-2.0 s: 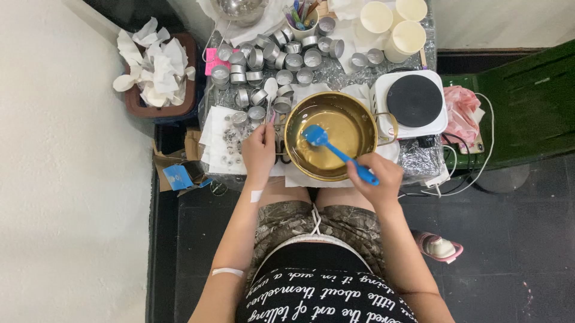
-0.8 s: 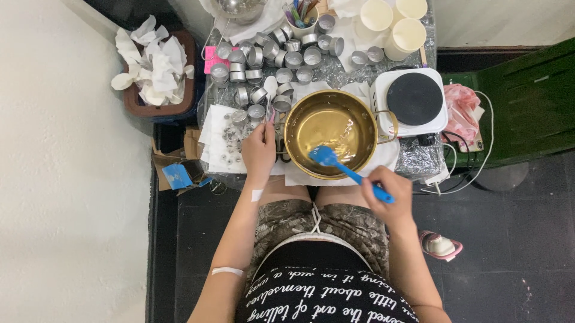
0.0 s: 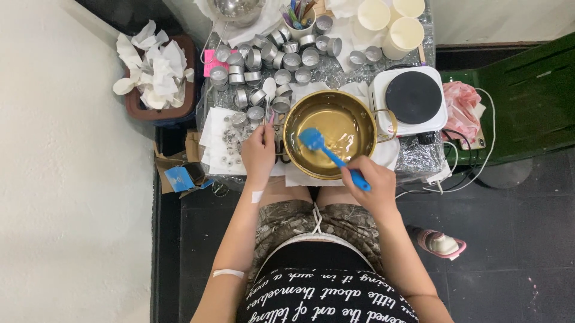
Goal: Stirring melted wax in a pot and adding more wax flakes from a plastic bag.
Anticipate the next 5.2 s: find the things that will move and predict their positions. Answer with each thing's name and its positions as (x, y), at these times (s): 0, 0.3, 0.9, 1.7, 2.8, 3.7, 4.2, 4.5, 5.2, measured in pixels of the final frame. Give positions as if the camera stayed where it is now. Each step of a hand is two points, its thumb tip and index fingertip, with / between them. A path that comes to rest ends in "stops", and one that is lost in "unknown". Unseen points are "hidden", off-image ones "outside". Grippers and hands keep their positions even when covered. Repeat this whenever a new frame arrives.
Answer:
blue silicone spatula: (333, 158) (363, 154) (360, 148) (373, 158) (360, 148) (367, 165) (373, 155) (346, 151) (343, 147)
right hand: (343, 167)/(352, 169) (378, 156)/(384, 163) (373, 153)/(380, 159) (392, 157)/(399, 164) (377, 153)/(381, 159) (387, 165)/(393, 171) (391, 155)/(396, 162) (360, 155)/(367, 159) (357, 154)/(363, 157)

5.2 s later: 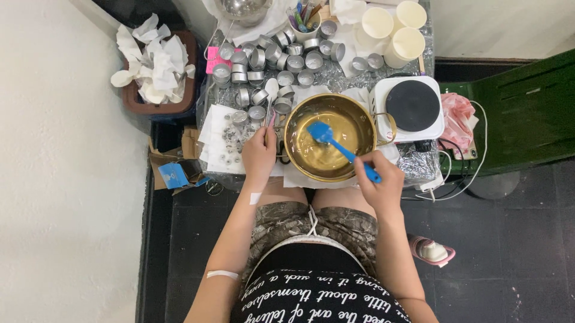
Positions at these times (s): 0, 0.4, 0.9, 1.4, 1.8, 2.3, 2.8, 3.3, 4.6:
blue silicone spatula: (343, 151) (346, 174) (362, 170) (368, 150) (336, 150) (360, 172) (369, 175) (366, 145) (401, 149)
right hand: (357, 159)/(363, 162) (361, 178)/(367, 183) (379, 172)/(384, 177) (384, 155)/(388, 162) (348, 159)/(355, 160) (379, 177)/(384, 183) (389, 178)/(393, 186) (377, 155)/(384, 155) (414, 170)/(427, 170)

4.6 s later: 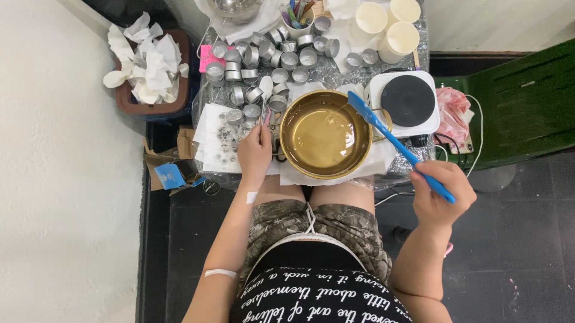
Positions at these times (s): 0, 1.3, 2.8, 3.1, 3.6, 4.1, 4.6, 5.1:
blue silicone spatula: (397, 144) (355, 158) (353, 147) (374, 137) (379, 158) (362, 134) (378, 158) (362, 130)
right hand: (410, 165)/(423, 165) (388, 153)/(382, 154) (382, 149)/(380, 146) (394, 148)/(399, 143) (407, 144)/(405, 150) (377, 141)/(383, 136) (404, 145)/(401, 149) (381, 141)/(385, 135)

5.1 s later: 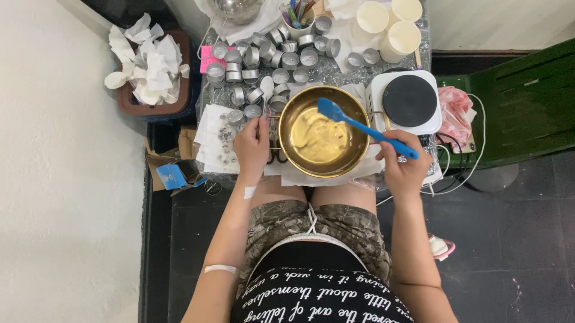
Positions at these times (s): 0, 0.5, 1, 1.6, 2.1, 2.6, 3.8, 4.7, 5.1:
blue silicone spatula: (365, 128) (388, 155) (378, 128) (364, 151) (381, 137) (347, 159) (375, 146) (352, 149) (374, 146)
right hand: (383, 140)/(388, 133) (414, 144)/(410, 150) (394, 138)/(400, 132) (391, 141)/(387, 143) (399, 149)/(404, 143) (371, 155)/(372, 162) (392, 153)/(395, 150) (369, 155)/(371, 155) (395, 147)/(397, 150)

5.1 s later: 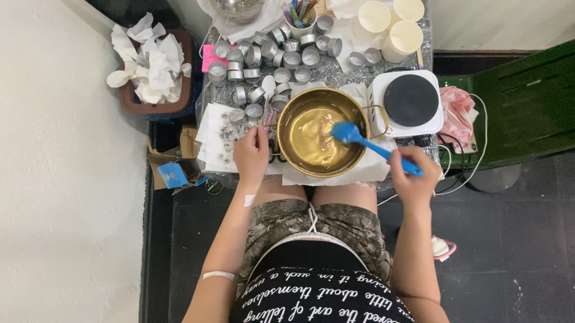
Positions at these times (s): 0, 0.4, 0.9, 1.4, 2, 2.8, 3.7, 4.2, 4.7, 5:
blue silicone spatula: (375, 148) (350, 168) (339, 155) (362, 149) (370, 141) (381, 199) stops
gold pot with two handles: (323, 133) (321, 133) (321, 134) (324, 138) (371, 164) stops
clear zip bag of white wax flakes: hidden hidden hidden hidden outside outside (323, 76) (330, 61) (340, 85) (338, 103)
left hand: (262, 127)/(264, 139) (263, 128)/(264, 138) (262, 128)/(264, 137) (261, 125)/(264, 132) (261, 124)/(261, 138) (304, 98)/(299, 101) (316, 109)/(306, 96) (316, 82)/(304, 67) (318, 122)/(295, 82) (309, 103)/(267, 80)
right hand: (396, 149)/(397, 152) (371, 168)/(372, 170) (356, 159)/(360, 157) (371, 169)/(382, 160) (381, 173)/(393, 162) (396, 134)/(397, 125) (330, 93)/(354, 75) (351, 62)/(355, 68) (365, 106)/(359, 111) (367, 121)/(359, 126)

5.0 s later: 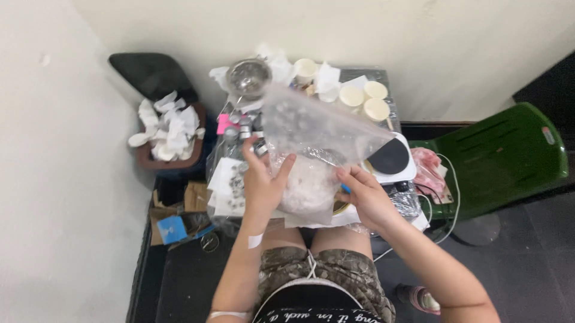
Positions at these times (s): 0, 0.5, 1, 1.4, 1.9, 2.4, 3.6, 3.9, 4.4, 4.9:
clear zip bag of white wax flakes: (314, 157) (322, 138) (327, 137) (335, 150) (350, 136) (305, 144) (273, 126) (271, 130) (268, 133) (274, 129)
left hand: (292, 157)/(259, 139) (296, 142)/(283, 130) (319, 179)/(310, 159) (317, 177)/(314, 161) (291, 179)/(291, 151) (268, 177)/(257, 162) (241, 150)/(241, 142) (240, 153)/(224, 144) (249, 155)/(231, 147) (276, 124)/(267, 133)
right hand: (341, 171)/(336, 175) (321, 183)/(331, 159) (343, 172)/(344, 160) (340, 170)/(342, 160) (353, 160)/(344, 152) (382, 118)/(370, 117) (295, 86)/(281, 84) (300, 92)/(293, 95) (292, 98)/(290, 103) (291, 100)/(295, 103)

